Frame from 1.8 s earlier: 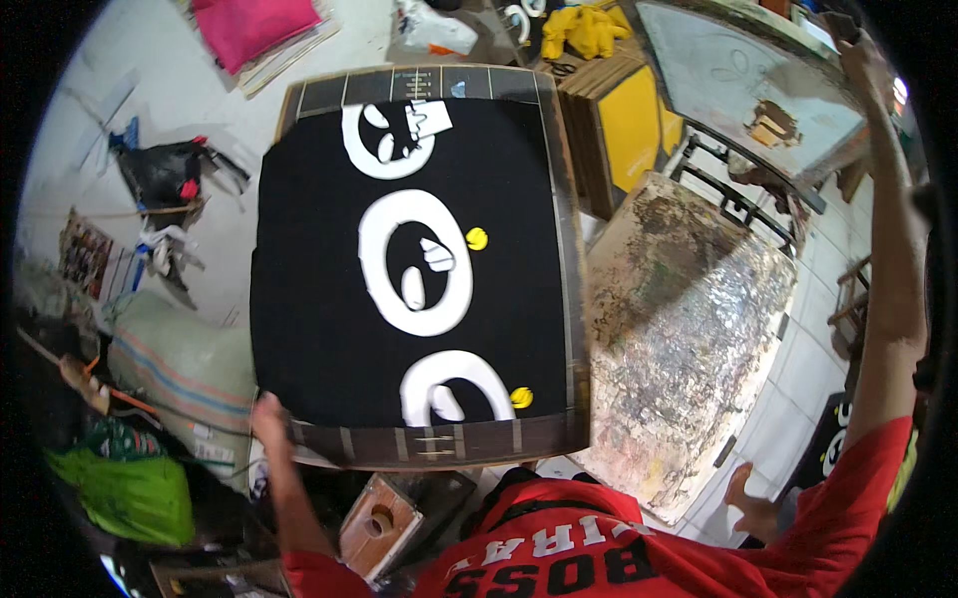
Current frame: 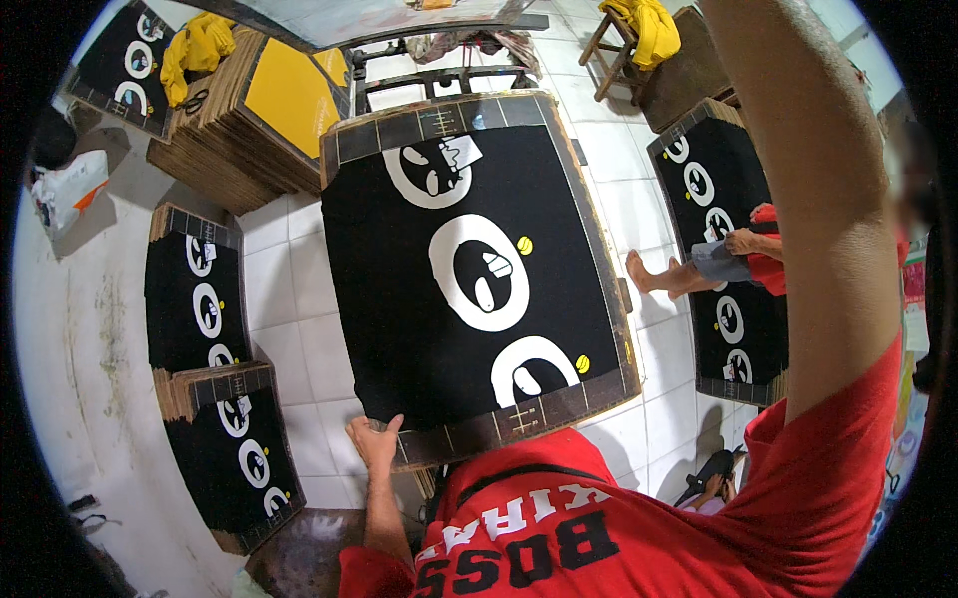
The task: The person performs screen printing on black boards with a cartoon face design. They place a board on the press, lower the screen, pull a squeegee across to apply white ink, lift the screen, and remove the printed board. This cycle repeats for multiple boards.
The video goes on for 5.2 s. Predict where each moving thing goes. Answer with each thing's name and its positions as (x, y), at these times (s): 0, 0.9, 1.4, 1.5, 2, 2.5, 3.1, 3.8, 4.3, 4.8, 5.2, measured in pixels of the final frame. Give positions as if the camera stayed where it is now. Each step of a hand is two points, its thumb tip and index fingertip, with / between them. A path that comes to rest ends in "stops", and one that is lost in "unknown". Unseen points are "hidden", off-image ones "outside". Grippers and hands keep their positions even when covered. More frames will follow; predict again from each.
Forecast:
hinged screen printing frame: (404, 12) (426, 205) (430, 210) (430, 210) (432, 206) (426, 208) (423, 212) (426, 211) (417, 205) stops
small squeegee: hidden (533, 236) (468, 195) (469, 198) (471, 199) (467, 170) (473, 187) (471, 202) (470, 183) (454, 122) (473, 196)
left hand: (399, 418)/(367, 420) (341, 330)/(365, 331) (437, 349)/(400, 319) (438, 352)/(401, 322) (442, 353)/(407, 324) (449, 354)/(414, 324) (450, 353)/(415, 322) (445, 348)/(411, 320) (435, 341)/(408, 322) stops

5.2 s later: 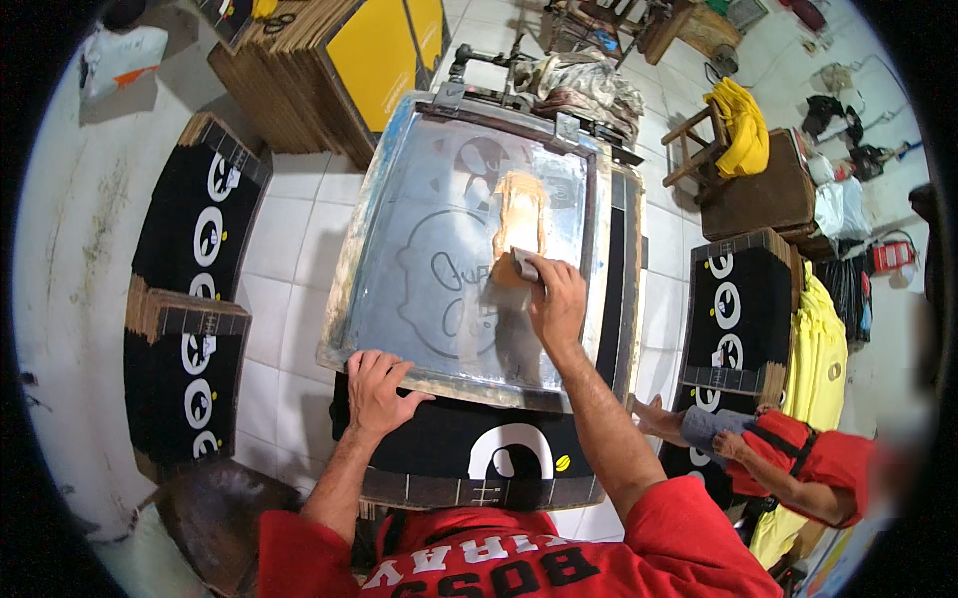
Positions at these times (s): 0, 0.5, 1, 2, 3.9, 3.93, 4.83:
hinged screen printing frame: (467, 247) (488, 206) (559, 21) (638, 59) (553, 26) (556, 27) (487, 263)
small squeegee: (528, 265) (702, 224) (810, 39) hidden hidden hidden (553, 342)
board with black cartoon-print fabric: hidden hidden hidden (289, 342) (487, 324) stops
left hand: (429, 393)/(409, 367) (416, 322)/(368, 232) (342, 445)/(354, 445) (224, 410)/(227, 413) (362, 438)/(334, 429) (362, 437)/(334, 428) (309, 325)/(348, 310)
right hand: (542, 286)/(534, 260) (703, 263)/(727, 231) (794, 31)/(807, 24) (795, 7)/outside outside outside (574, 352)/(580, 334)

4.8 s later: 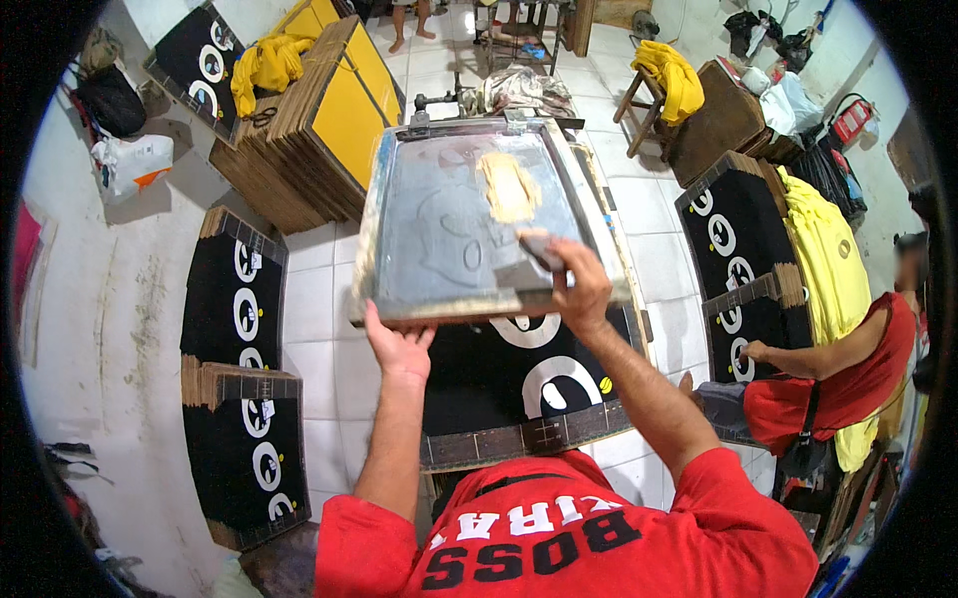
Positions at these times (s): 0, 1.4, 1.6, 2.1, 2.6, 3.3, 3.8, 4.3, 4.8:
hinged screen printing frame: (479, 217) (474, 239) (473, 237) (474, 238) (469, 233) (469, 239) (470, 214) (455, 105) (486, 64)
small squeegee: (542, 253) (504, 180) (519, 224) (510, 211) (514, 215) (504, 174) (538, 259) (575, 19) outside
left hand: (365, 302)/(391, 300) (471, 366)/(439, 333) (473, 365)/(441, 332) (472, 364)/(441, 331) (465, 353)/(440, 336) (462, 353)/(440, 334) (463, 337)/(432, 314) (339, 298)/(316, 295) (438, 473)/(437, 468)
right hand: (562, 258)/(555, 236) (515, 186)/(508, 177) (526, 222)/(520, 213) (523, 211)/(516, 204) (525, 218)/(517, 209) (509, 183)/(508, 169) (556, 274)/(547, 251) (580, 31)/(590, 8) outside

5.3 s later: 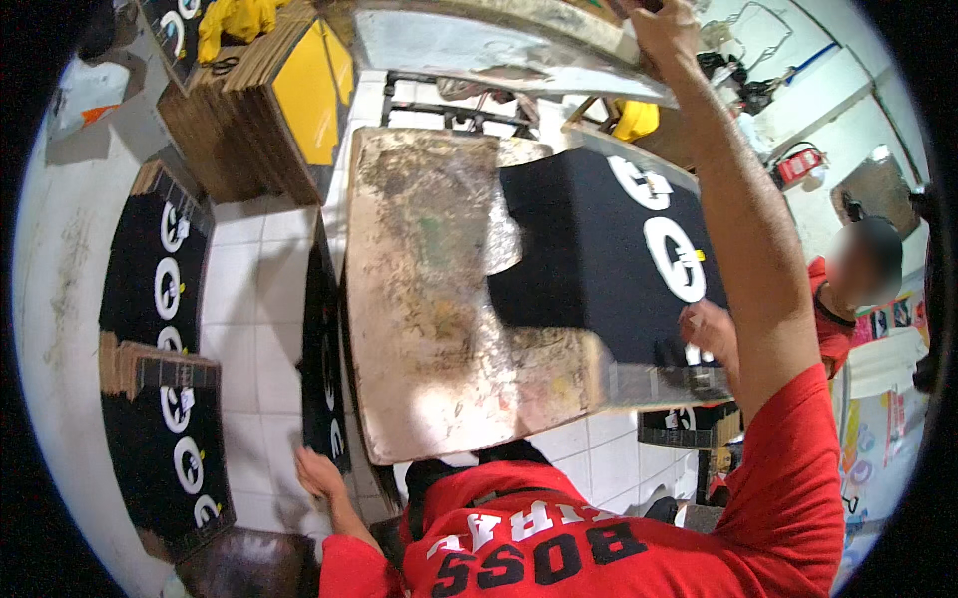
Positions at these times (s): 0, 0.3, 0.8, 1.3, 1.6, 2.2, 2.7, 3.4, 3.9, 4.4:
hinged screen printing frame: (501, 42) (512, 53) (499, 29) (496, 36) (488, 34) (485, 28) (480, 161) (436, 225) stops
small squeegee: (636, 7) outside outside hidden hidden hidden (571, 148) (463, 166) (462, 218) (469, 159)
board with black cartoon-print fabric: (322, 351) (226, 368) (172, 359) (430, 307) (453, 302) (450, 302) (462, 294) stops
left hand: (307, 449)/(304, 450) (153, 481)/(146, 477) (165, 573)/(163, 569) (323, 424)/(320, 426) (374, 413)/(342, 407) (371, 413)/(334, 412) (332, 259)/(331, 238) (426, 359)/(392, 320) stops
right hand: (625, 2)/outside outside outside outside outside outside (574, 172)/(585, 155) (474, 170)/(469, 161) (476, 211)/(467, 207) (475, 168)/(472, 159)

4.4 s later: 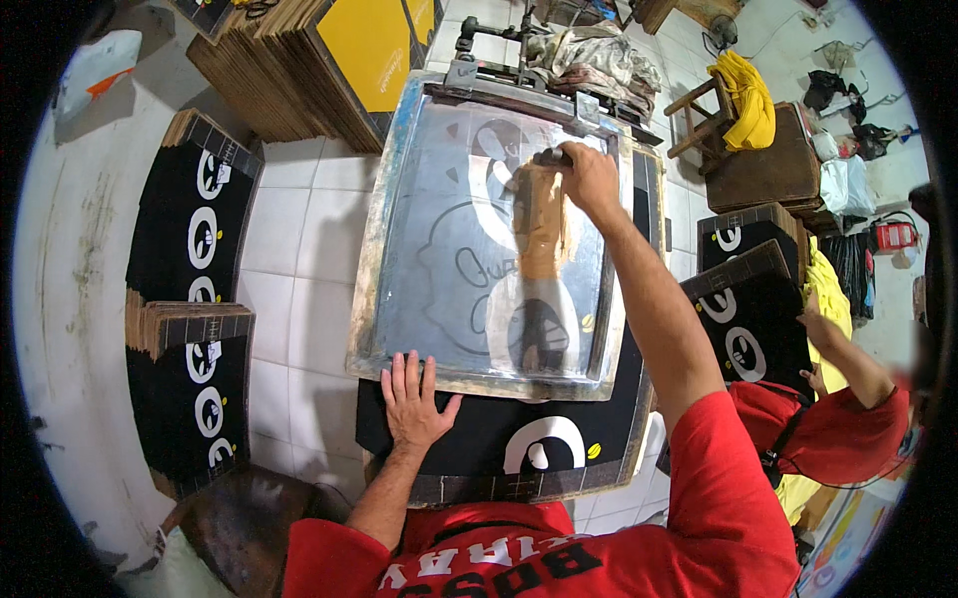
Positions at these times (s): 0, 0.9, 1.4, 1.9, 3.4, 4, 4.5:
hinged screen printing frame: (494, 236) (495, 237) (498, 237) (496, 237) (529, 254) (615, 40) (653, 20)
small squeegee: (555, 158) (550, 252) (550, 209) (550, 229) (591, 345) (832, 55) (835, 26)
left hand: (454, 394)/(429, 357) (457, 396)/(432, 358) (454, 395)/(429, 357) (445, 390)/(432, 361) (463, 399)/(433, 368) (343, 407)/(346, 412) (393, 462)/(394, 464)
right hand: (561, 172)/(560, 159) (564, 250)/(562, 239) (562, 218)/(560, 207) (559, 234)/(559, 220) (597, 376)/(610, 347) (834, 84)/(845, 55) (830, 39)/(844, 35)

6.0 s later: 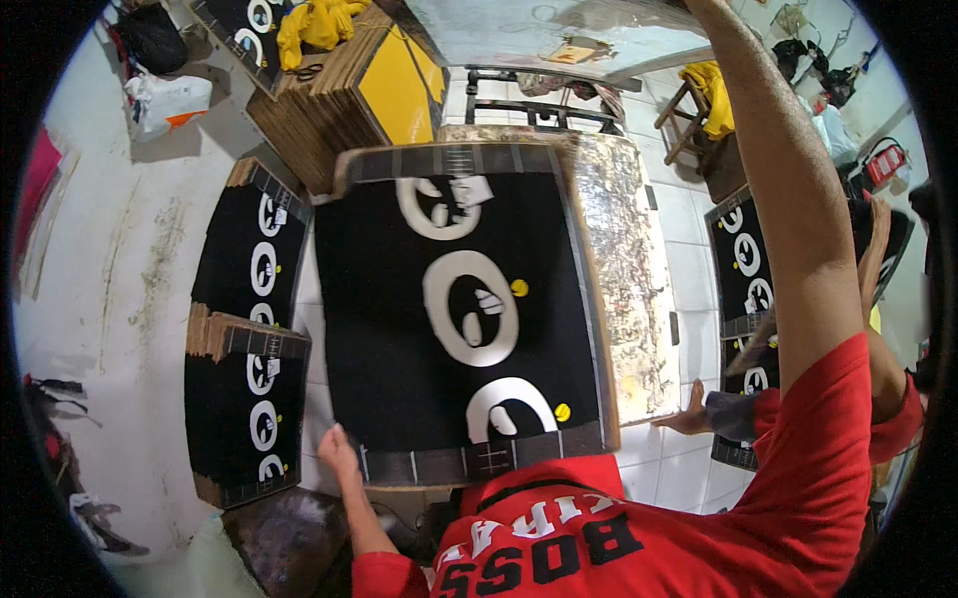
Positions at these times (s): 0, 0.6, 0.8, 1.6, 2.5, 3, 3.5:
hinged screen printing frame: (554, 30) (531, 30) (529, 29) (535, 25) (517, 219) stops
board with black cartoon-print fabric: (461, 311) (544, 292) (542, 291) (540, 289) (543, 280) stops
left hand: (337, 426)/(345, 431) (442, 408)/(417, 408) (439, 410)/(415, 410) (440, 402)/(407, 397) (459, 326)/(453, 339) (492, 346)/(479, 320) (492, 344)/(481, 319)
right hand: outside outside outside outside (571, 226)/(569, 209) (567, 225)/(560, 214) (566, 227)/(559, 218)

